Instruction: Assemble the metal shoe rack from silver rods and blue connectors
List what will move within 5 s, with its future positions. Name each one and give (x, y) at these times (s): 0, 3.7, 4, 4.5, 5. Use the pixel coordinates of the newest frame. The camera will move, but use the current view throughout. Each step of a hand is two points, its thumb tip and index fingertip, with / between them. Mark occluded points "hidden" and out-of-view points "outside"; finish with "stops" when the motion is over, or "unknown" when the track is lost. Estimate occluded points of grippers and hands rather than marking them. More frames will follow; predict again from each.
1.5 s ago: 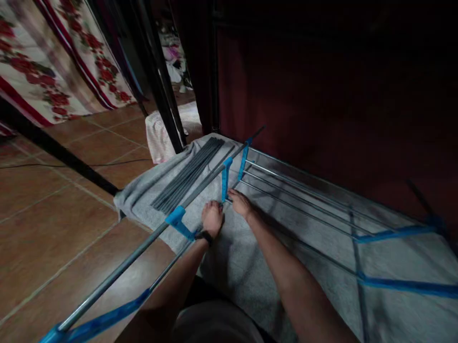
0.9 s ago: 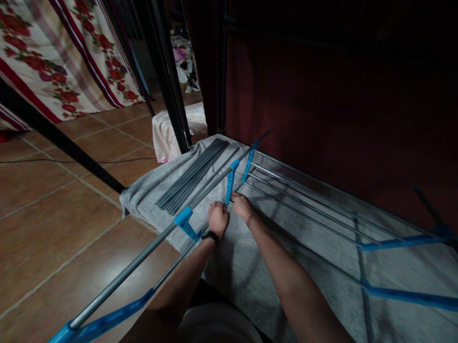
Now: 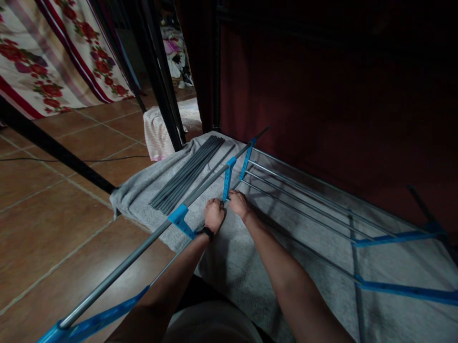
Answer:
metal shoe rack frame with blue connectors: (283, 229) (284, 228) (282, 225) (285, 220) (280, 219)
left hand: (220, 207)/(222, 206) (214, 212)/(214, 213) (215, 213)/(213, 209) (240, 185)/(235, 172) (239, 184)/(239, 178)
right hand: (232, 199)/(224, 197) (233, 188)/(233, 188) (262, 210)/(258, 206) (286, 211)/(281, 203) (279, 206)/(278, 205)

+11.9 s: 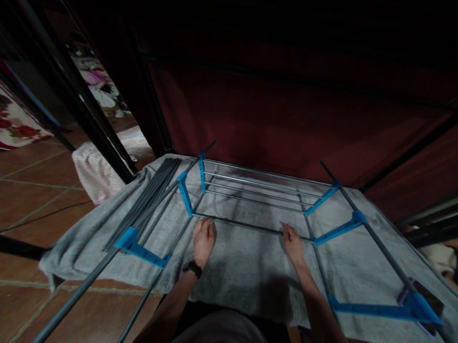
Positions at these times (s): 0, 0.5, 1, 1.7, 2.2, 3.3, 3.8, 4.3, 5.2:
left hand: (210, 226)/(214, 220) (192, 215)/(191, 215) (192, 206)/(190, 209) (194, 206)/(189, 211) (197, 209)/(192, 205) (191, 208)/(189, 206) (192, 208)/(190, 206) unknown
right hand: (285, 233)/(282, 224) (281, 236)/(275, 231) (276, 228)/(271, 225) (273, 228)/(273, 223) (284, 234)/(280, 223) (309, 234)/(313, 230) (308, 232)/(311, 229) (315, 229)/(324, 221) (313, 231)/(324, 221)

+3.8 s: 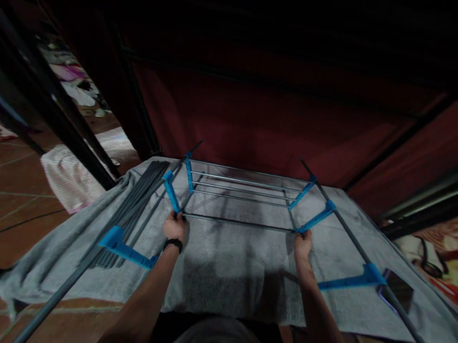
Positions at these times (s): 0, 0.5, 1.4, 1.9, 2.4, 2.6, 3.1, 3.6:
right hand: (298, 233)/(301, 230) (304, 230)/(312, 222) (302, 232)/(312, 222) unknown

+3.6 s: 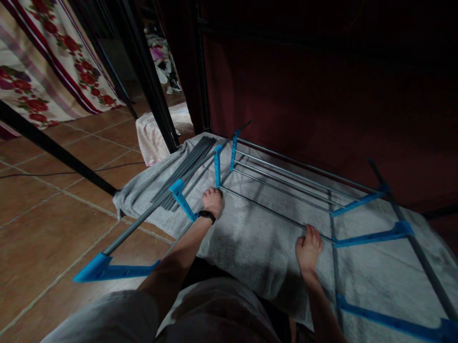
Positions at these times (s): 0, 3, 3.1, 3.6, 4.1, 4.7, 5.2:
silver metal rod: hidden (282, 136) (285, 142) (262, 202) (262, 224) (263, 229) (269, 231)
left hand: (217, 196)/(216, 192) (269, 140)/(266, 137) (271, 148)/(270, 146) (247, 208)/(247, 206) (245, 220)/(248, 221) (250, 226)/(252, 226) (254, 228)/(259, 229)
right hand: (303, 239)/(307, 226) (303, 238)/(305, 222) (303, 238)/(305, 222) (303, 238)/(305, 224) (315, 248)/(320, 245) (320, 259)/(319, 256) unknown

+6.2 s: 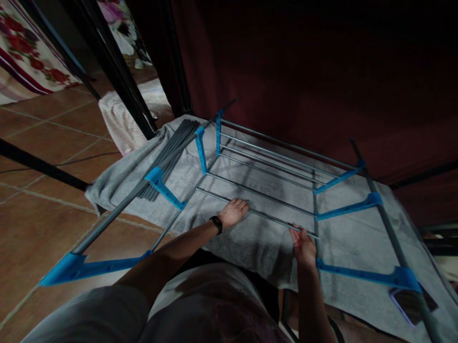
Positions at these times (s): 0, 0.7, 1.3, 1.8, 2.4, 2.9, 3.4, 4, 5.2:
left hand: (243, 212)/(247, 212) (241, 210)/(247, 209) (246, 209)/(247, 207) (248, 211)/(251, 209) (237, 210)/(237, 209) (237, 214)/(238, 212) (235, 208)/(240, 206) (241, 207)/(242, 203) (235, 204)/(234, 202)
right hand: (303, 230)/(302, 230) (302, 227)/(300, 229) (305, 224)/(302, 228) (301, 222)/(298, 221) (292, 220)/(292, 223) (292, 221)/(293, 225) (302, 225)/(302, 225) (314, 225)/(315, 224) (306, 211)/(305, 213)

